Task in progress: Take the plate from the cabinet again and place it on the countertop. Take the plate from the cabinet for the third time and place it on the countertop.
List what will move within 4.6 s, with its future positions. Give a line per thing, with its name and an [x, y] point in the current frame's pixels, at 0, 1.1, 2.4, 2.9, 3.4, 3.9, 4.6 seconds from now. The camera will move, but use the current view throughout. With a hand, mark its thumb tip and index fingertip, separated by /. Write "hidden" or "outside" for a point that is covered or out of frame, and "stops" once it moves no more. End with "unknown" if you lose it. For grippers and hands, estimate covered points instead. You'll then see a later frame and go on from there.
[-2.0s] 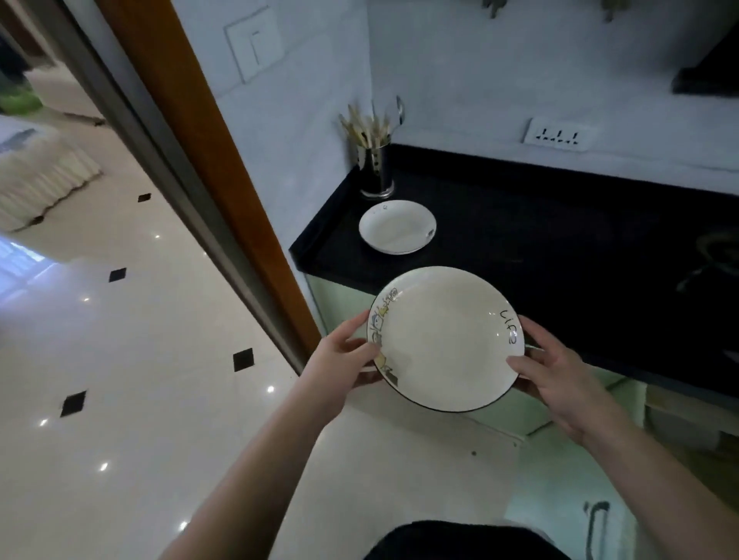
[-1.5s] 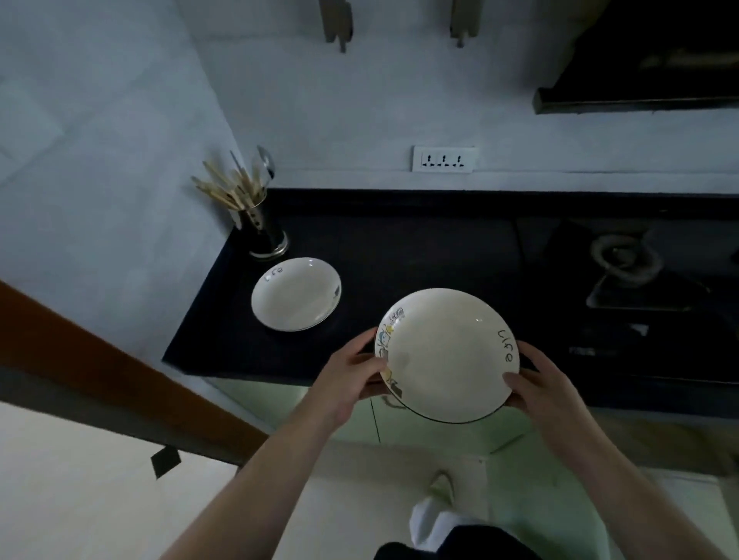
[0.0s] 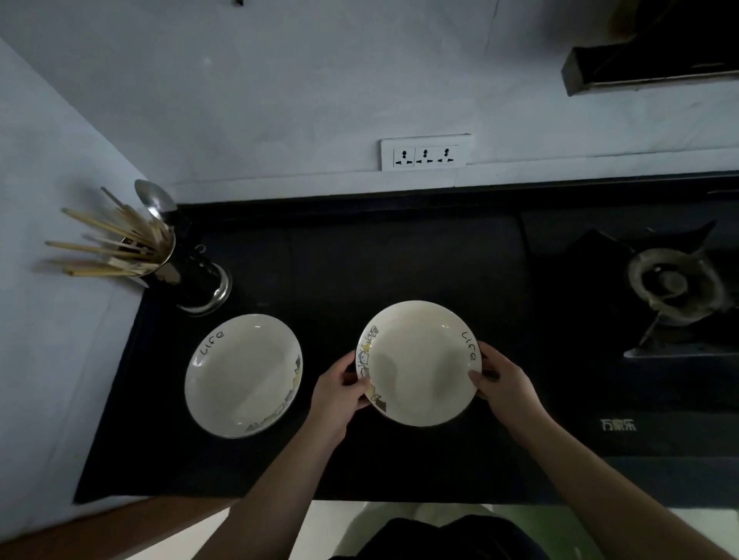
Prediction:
left hand: [376, 380]/[360, 349] [347, 427]/[338, 392] outside outside outside unknown
right hand: [465, 372]/[468, 340] [459, 419]/[468, 374] outside unknown

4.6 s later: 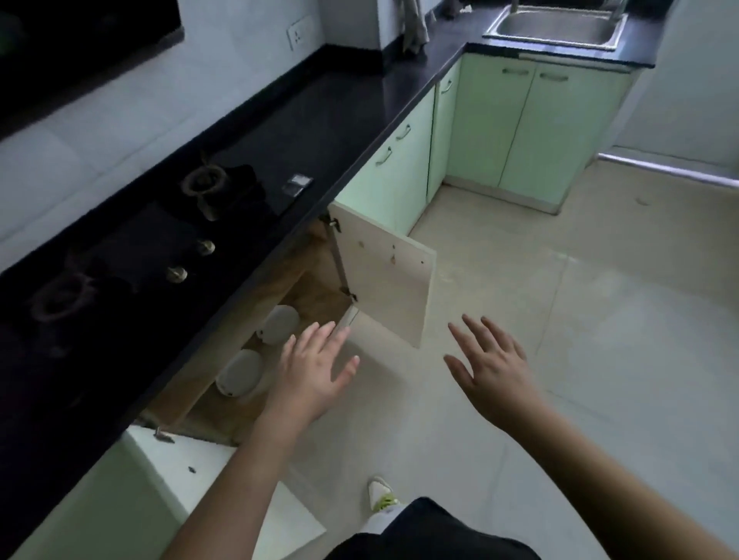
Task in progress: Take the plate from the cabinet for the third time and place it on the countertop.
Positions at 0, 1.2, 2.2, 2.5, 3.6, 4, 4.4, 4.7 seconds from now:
cream plate with cartoon rim: [239, 373] [239, 373] [239, 373] [239, 373] [239, 373] [244, 374] [248, 375] [256, 378]
left hand: [354, 354]/[344, 324] [280, 336]/[253, 339] [242, 382]/[230, 392] [258, 384]/[246, 393] [254, 390]/[243, 394] [244, 394]/[249, 391] [242, 396]/[248, 391] [238, 399]/[244, 395]
right hand: [448, 356]/[452, 321] [305, 287]/[291, 278] [264, 347]/[252, 343] [274, 359]/[267, 355] [260, 357]/[262, 356] [259, 358]/[259, 358] [262, 362]/[257, 359] [265, 362]/[257, 358]

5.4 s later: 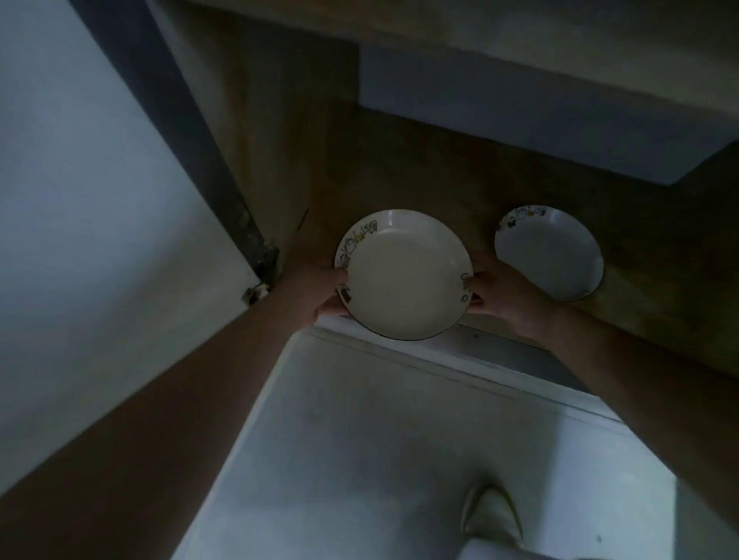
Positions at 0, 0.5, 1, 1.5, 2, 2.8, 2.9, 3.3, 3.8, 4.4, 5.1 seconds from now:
cream plate with cartoon rim: [404, 275] [402, 377] hidden hidden hidden hidden hidden hidden hidden hidden hidden
left hand: [351, 279]/[354, 264] [286, 389]/[285, 320] unknown
right hand: [456, 279]/[448, 257] [515, 379]/[486, 330] unknown

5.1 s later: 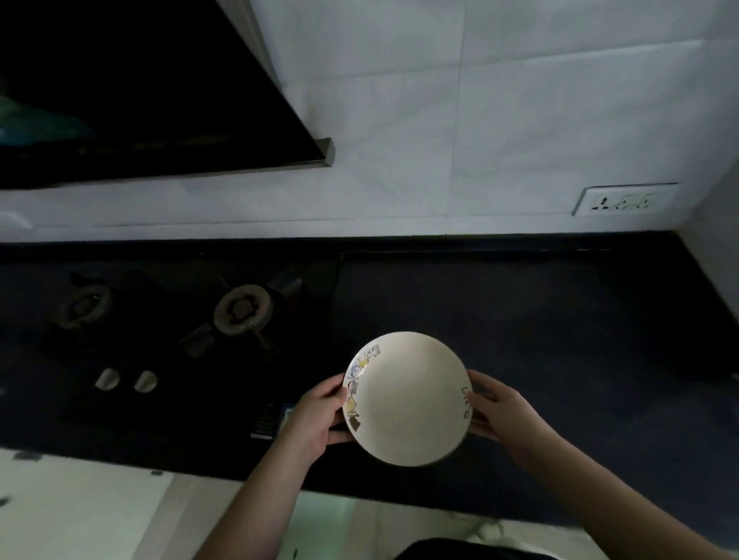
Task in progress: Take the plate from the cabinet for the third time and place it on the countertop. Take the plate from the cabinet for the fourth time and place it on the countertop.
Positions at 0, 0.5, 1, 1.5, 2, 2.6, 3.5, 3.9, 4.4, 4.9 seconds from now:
cream plate with cartoon rim: [408, 398] [403, 363] [409, 355] stops
left hand: [347, 389]/[353, 374] [353, 356]/[357, 345] [362, 345]/[366, 333] [346, 338]/[349, 337] [354, 374]/[351, 358] [404, 545]/[383, 491] outside unknown
right hand: [463, 392]/[456, 374] [450, 358]/[445, 346] [456, 356]/[453, 344] [476, 359]/[476, 350] [468, 395]/[471, 371] [520, 530]/[524, 479] outside outside outside outside

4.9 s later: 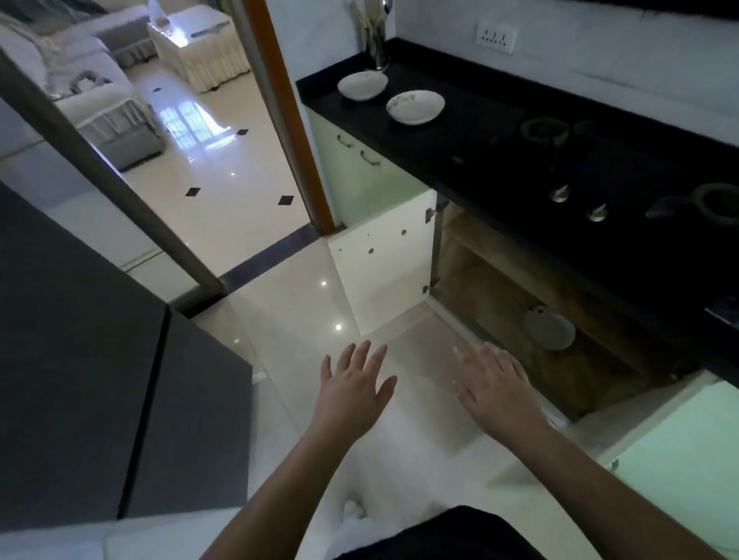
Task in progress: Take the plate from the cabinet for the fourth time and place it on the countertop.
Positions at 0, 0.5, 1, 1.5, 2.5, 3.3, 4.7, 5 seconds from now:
left hand: [394, 374]/[382, 341] [386, 273]/[394, 255] [433, 273]/[451, 257] [489, 263]/[497, 249] [496, 297]/[505, 288] [517, 322]/[526, 311] [524, 305]/[528, 316] [523, 306]/[527, 317]
right hand: [456, 379]/[458, 345] [444, 324]/[464, 299] [468, 323]/[500, 308] [521, 295]/[545, 283] [520, 311]/[538, 309] [538, 337]/[550, 328] [550, 347]/[564, 341] [553, 351]/[558, 349]

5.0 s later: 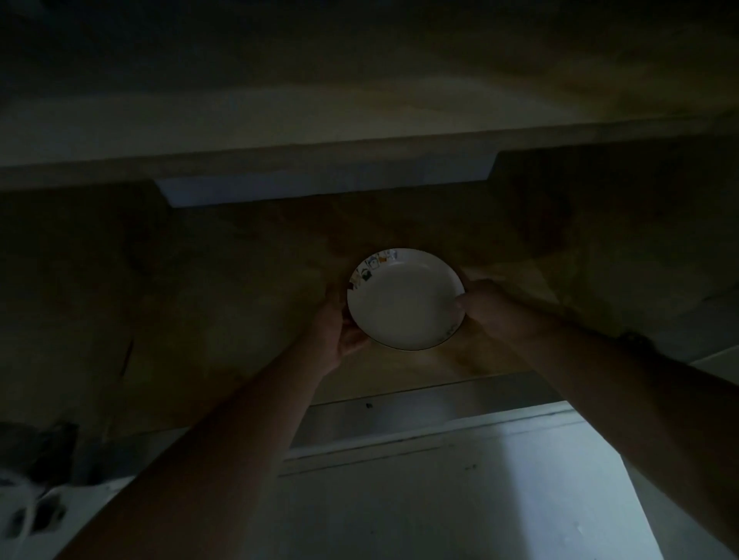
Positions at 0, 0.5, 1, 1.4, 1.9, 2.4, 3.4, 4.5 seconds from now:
white plate with colorful cartoon rim: [406, 299] [407, 318] [382, 327] [358, 342] outside hidden hidden hidden
left hand: [339, 282]/[366, 296] [340, 302]/[362, 310] [317, 329]/[326, 313] [282, 352]/[293, 335] outside unknown
right hand: [455, 307]/[451, 298] [463, 302]/[451, 296] [444, 305]/[431, 293] [427, 315]/[414, 299] [515, 480]/[453, 448] unknown

